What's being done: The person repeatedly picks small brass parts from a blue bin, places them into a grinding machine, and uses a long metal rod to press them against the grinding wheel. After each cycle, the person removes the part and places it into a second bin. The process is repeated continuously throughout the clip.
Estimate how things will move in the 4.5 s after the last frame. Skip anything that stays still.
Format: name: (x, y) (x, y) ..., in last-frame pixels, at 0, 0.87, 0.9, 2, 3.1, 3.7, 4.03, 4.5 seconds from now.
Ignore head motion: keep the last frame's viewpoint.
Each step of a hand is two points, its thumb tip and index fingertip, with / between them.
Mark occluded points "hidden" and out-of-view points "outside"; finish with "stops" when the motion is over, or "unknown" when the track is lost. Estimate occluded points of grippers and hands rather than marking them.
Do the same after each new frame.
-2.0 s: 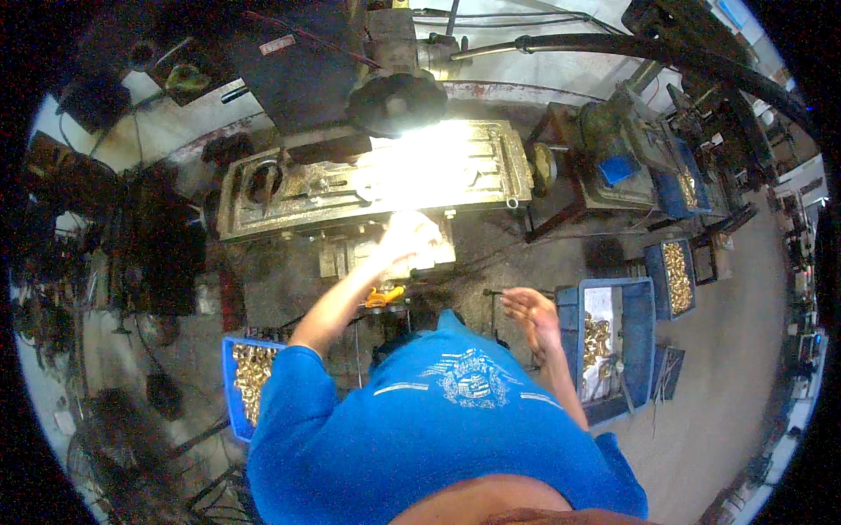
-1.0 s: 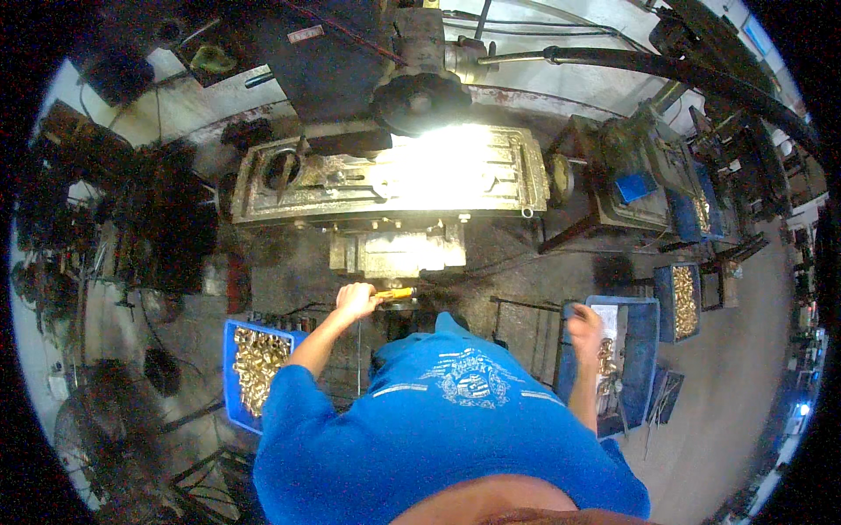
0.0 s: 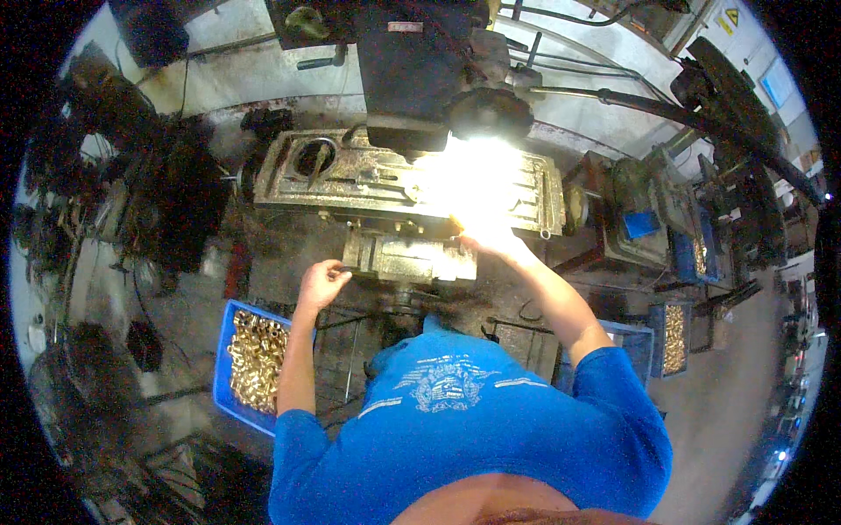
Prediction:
yellow air blow gun: (456, 224) (405, 298) stops
small oil brush: (325, 157) (325, 157) (325, 157) (325, 157) (325, 157) (325, 157) (323, 161) (342, 151)
left hand: (348, 274)/(341, 266) (392, 300)/(394, 294) (393, 300)/(395, 293) (271, 335)/(265, 337) (417, 201)/(409, 200) (422, 189)/(417, 180) (332, 174)/(315, 163) (312, 183)/(310, 178)
right hand: (466, 229)/(456, 203) (479, 321)/(468, 309) (480, 321)/(469, 310) (475, 313)/(463, 301) (505, 303)/(497, 286) (521, 325)/(515, 310) (525, 335)/(519, 320) (527, 335)/(521, 321)

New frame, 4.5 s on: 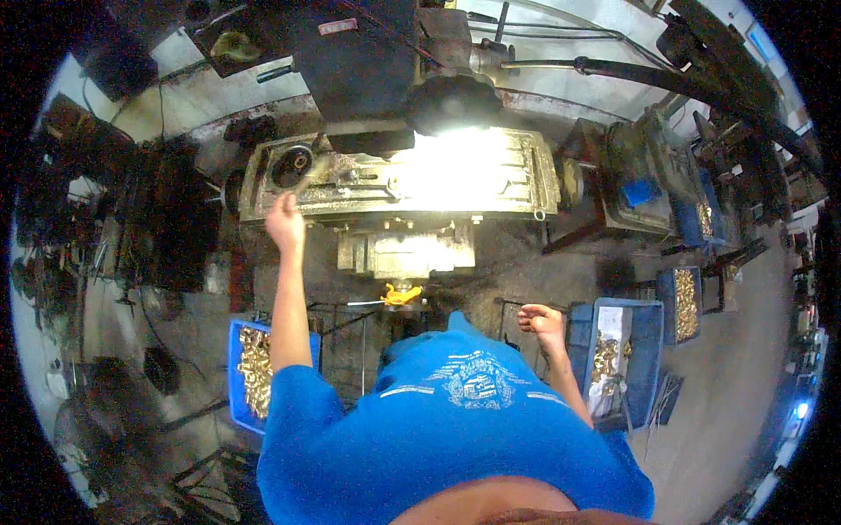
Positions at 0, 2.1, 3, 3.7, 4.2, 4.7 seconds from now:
long metal lever with black grip: (639, 72) (651, 139) (541, 215) (516, 216) (509, 214) (506, 211)
left hand: (291, 195)/(290, 190) (408, 181)/(391, 189) (408, 183)/(393, 184) (407, 182)/(388, 191) (397, 184)/(384, 188) (398, 183)/(384, 184)
right hand: (531, 321)/(523, 307) (730, 400)/(768, 332) (534, 334)/(540, 330) (521, 321)/(526, 320) (517, 315)/(520, 315) (517, 313)/(522, 312)

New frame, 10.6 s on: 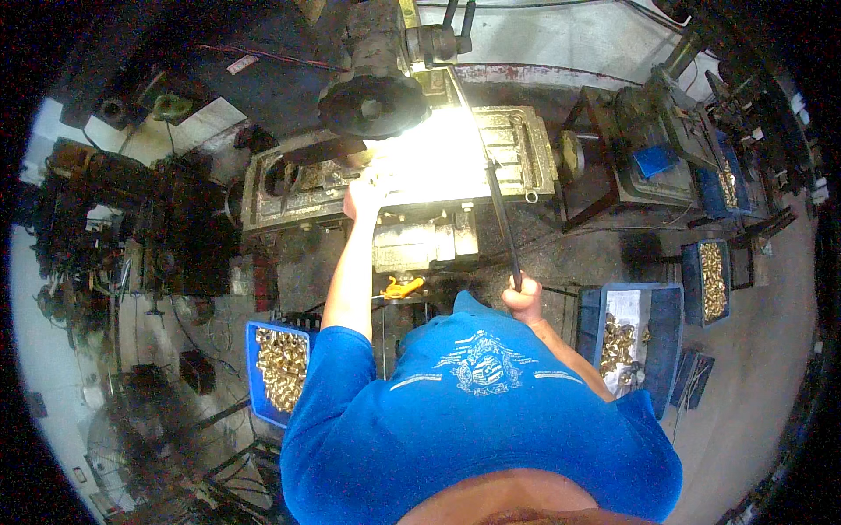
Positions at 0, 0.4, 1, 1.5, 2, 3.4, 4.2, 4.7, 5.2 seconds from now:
long metal lever with black grip: (495, 192) (495, 191) (496, 191) (496, 192) (534, 196) (579, 9) stops
small brass fitting: hidden hidden hidden hidden hidden hidden (526, 290) (596, 371) hidden
left hand: (383, 177)/(373, 182) (383, 178)/(372, 183) (387, 176)/(374, 183) (389, 176)/(377, 180) (389, 175)/(376, 178) (406, 183)/(403, 178) (496, 283)/(499, 272) (377, 275)/(376, 265) (402, 293)/(391, 287)
right hand: (509, 290)/(520, 295) (509, 289)/(518, 293) (509, 287)/(516, 290) (509, 292)/(516, 293) (613, 377)/(593, 366) (554, 334)/(544, 321) (530, 300)/(529, 281) (592, 371)/(593, 372) (544, 309)/(541, 295)

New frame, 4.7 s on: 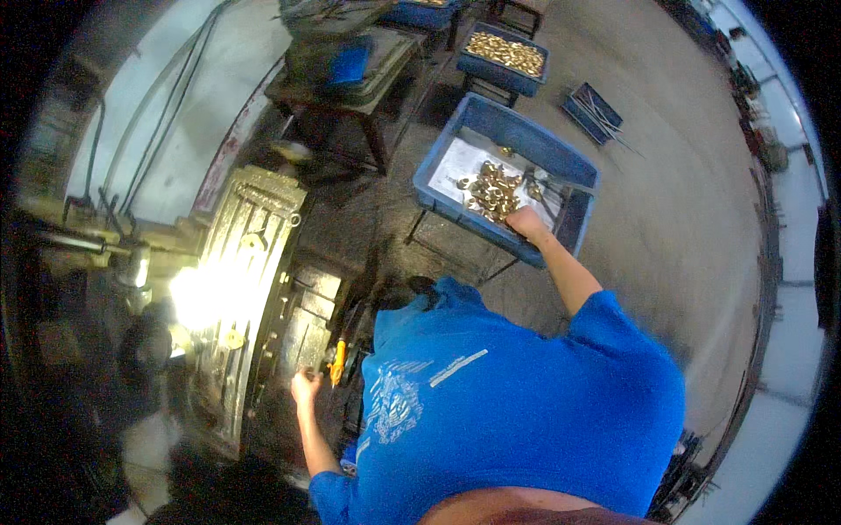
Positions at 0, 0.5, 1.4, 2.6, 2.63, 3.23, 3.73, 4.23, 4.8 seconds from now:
yellow air blow gun: (338, 362) (341, 361) (285, 293) (336, 346) (336, 351) (337, 364) stops
small brass fitting: hidden hidden hidden hidden hidden hidden (375, 499) (295, 462) (297, 366)
left hand: (320, 377)/(313, 373) (343, 366)/(336, 372) (297, 393)/(297, 392) (332, 369)/(325, 365) (332, 373)/(326, 370) (315, 410)/(309, 410) (373, 489)/(380, 492) (303, 462)/(296, 464) (309, 377)/(293, 372)
right hand: (508, 223)/(510, 222) (404, 256)/(392, 251) (298, 293)/(291, 287) (347, 345)/(324, 347) (345, 346)/(320, 349) (372, 286)/(358, 289) (364, 296)/(351, 297) (309, 369)/(303, 368) (311, 355)/(290, 360)

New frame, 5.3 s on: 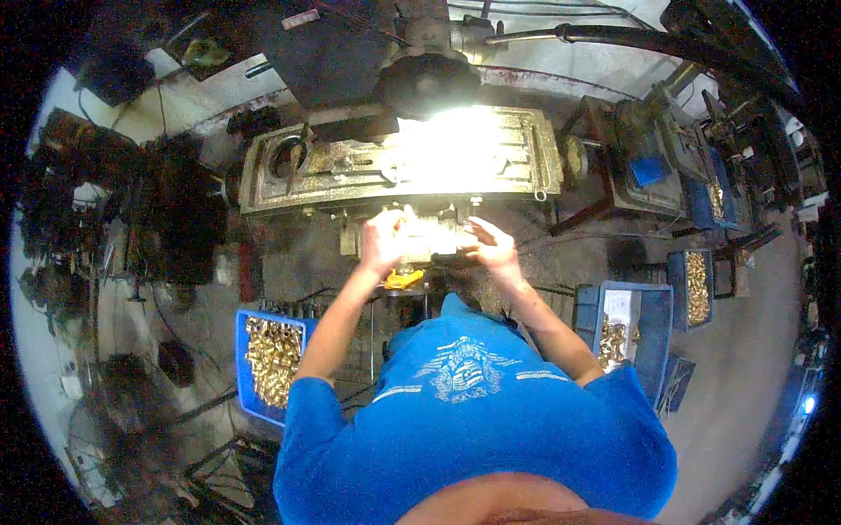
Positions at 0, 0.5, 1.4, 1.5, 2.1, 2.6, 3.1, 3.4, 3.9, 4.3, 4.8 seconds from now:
long metal lever with black grip: (620, 35) (620, 35) (638, 87) (588, 115) (548, 204) (520, 195) (511, 198) (509, 195) stops
left hand: (412, 222)/(407, 220) (396, 165)/(390, 167) (414, 166)/(396, 176) (410, 167)/(393, 177) (403, 167)/(386, 175) (396, 170)/(381, 184) (396, 169)/(381, 168) stops
right hand: (475, 251)/(473, 221) (533, 301)/(526, 283) (729, 426)/(781, 337) (701, 414)/(741, 326) (544, 322)/(544, 312) (525, 311)/(533, 313) (520, 306)/(527, 307) (517, 300)/(525, 303) (515, 291)/(523, 296) stops

